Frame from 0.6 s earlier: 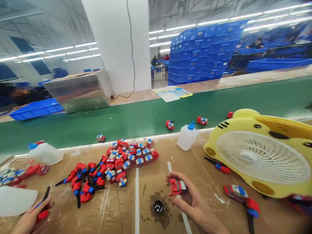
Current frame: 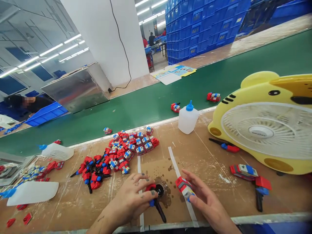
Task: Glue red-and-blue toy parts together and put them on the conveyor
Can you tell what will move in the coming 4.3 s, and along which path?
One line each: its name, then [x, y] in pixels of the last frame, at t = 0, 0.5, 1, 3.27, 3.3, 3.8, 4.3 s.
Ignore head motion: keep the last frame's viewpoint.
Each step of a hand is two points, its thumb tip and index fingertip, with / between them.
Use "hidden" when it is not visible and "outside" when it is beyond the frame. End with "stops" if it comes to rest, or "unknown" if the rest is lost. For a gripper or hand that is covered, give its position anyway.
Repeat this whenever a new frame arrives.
red, white and blue toy body: [185, 189] [184, 185] [165, 189] [151, 116] stops
red-and-blue toy part with black rod: [154, 197] [160, 198] [151, 181] [151, 112] stops
red, white and blue toy body: [108, 131] [108, 131] [108, 131] [108, 131] [108, 131] [144, 121] [170, 163]
red-and-blue toy part with black rod: hidden hidden hidden hidden hidden [80, 171] [70, 188]
left hand: [150, 199]/[158, 194] [158, 201]/[165, 202] [157, 191]/[155, 177] [119, 128]/[119, 121] [111, 131]/[112, 125] [81, 175]/[83, 167] [69, 198]/[79, 190]
right hand: [192, 192]/[184, 173] [189, 193]/[183, 174] [166, 197]/[162, 178] [137, 132]/[138, 127] [134, 128]/[135, 122] [131, 126]/[131, 122] [153, 168]/[152, 157]

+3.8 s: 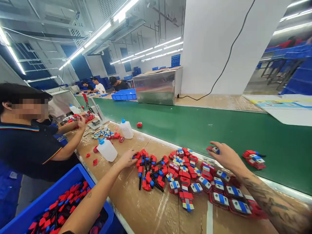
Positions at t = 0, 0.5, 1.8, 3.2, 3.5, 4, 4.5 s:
red, white and blue toy body: [214, 150] outside hidden outside outside [301, 209] [286, 168]
red-and-blue toy part with black rod: [136, 156] [129, 167] [159, 199] outside outside [270, 152] outside
left hand: [136, 160]/[139, 154] [124, 174]/[130, 172] [152, 198]/[149, 186] outside outside/[250, 219] [271, 158]/[263, 150] [212, 161]/[215, 148]
right hand: [210, 152]/[209, 146] outside outside outside outside outside [297, 225]/[292, 222]

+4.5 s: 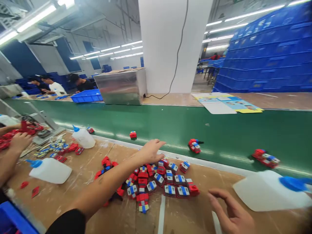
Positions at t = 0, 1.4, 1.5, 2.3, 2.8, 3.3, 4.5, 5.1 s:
red, white and blue toy body: hidden outside outside outside outside outside [178, 144] [189, 144]
red-and-blue toy part with black rod: hidden [88, 201] [82, 203] outside outside outside [180, 139] [191, 140]
red, white and blue toy body: hidden hidden hidden hidden hidden [205, 198] [230, 232] outside
left hand: [164, 156]/[166, 144] [92, 204]/[91, 193] [91, 202]/[89, 192] outside outside outside [179, 146]/[177, 137] [107, 169]/[110, 163]
right hand: [210, 195]/[209, 193] outside outside outside outside outside [218, 227]/[215, 205] unknown

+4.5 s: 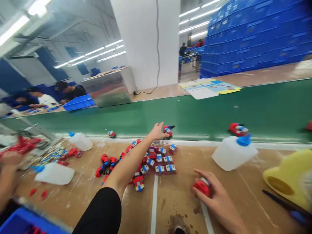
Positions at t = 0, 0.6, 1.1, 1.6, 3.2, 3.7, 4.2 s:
red, white and blue toy body: [168, 133] [177, 130] stops
red-and-blue toy part with black rod: [169, 128] [178, 127] stops
red, white and blue toy body: [202, 187] [219, 215] outside outside [189, 216] [179, 130] [174, 130]
red-and-blue toy part with black rod: hidden [95, 164] [85, 196] outside [177, 197] [181, 121] [175, 126]
left hand: [165, 133]/[163, 126] [104, 165]/[106, 160] [96, 185]/[101, 181] outside/[164, 232] [192, 231]/[175, 188] [183, 130]/[180, 124] [176, 133]/[172, 121]

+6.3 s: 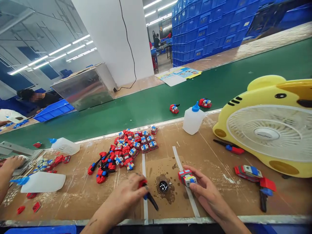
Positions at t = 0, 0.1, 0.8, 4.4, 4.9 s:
red, white and blue toy body: [187, 177] [186, 177] [177, 185] [184, 108] [184, 108]
red-and-blue toy part with black rod: [147, 193] [158, 199] [154, 190] [183, 106] [183, 106]
white glue bottle with blue cap: [194, 120] [194, 120] [194, 120] [191, 183] hidden
left hand: [138, 191]/[149, 189] [157, 198]/[166, 198] [159, 189]/[164, 178] [115, 168]/[112, 155] [109, 155]/[108, 149]
right hand: [191, 182]/[185, 167] [192, 180]/[185, 165] [184, 189]/[181, 170] [201, 183]/[187, 175] unknown

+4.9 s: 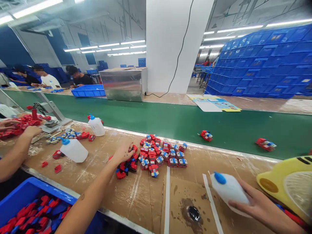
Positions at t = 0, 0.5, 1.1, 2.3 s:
red-and-blue toy part with black rod: [133, 150] [132, 139] [143, 194] [203, 227]
red, white and blue toy body: [183, 147] [183, 147] [183, 147] [230, 214]
left hand: [135, 151]/[134, 144] [134, 143]/[133, 141] [134, 192]/[142, 190] [199, 225]/outside

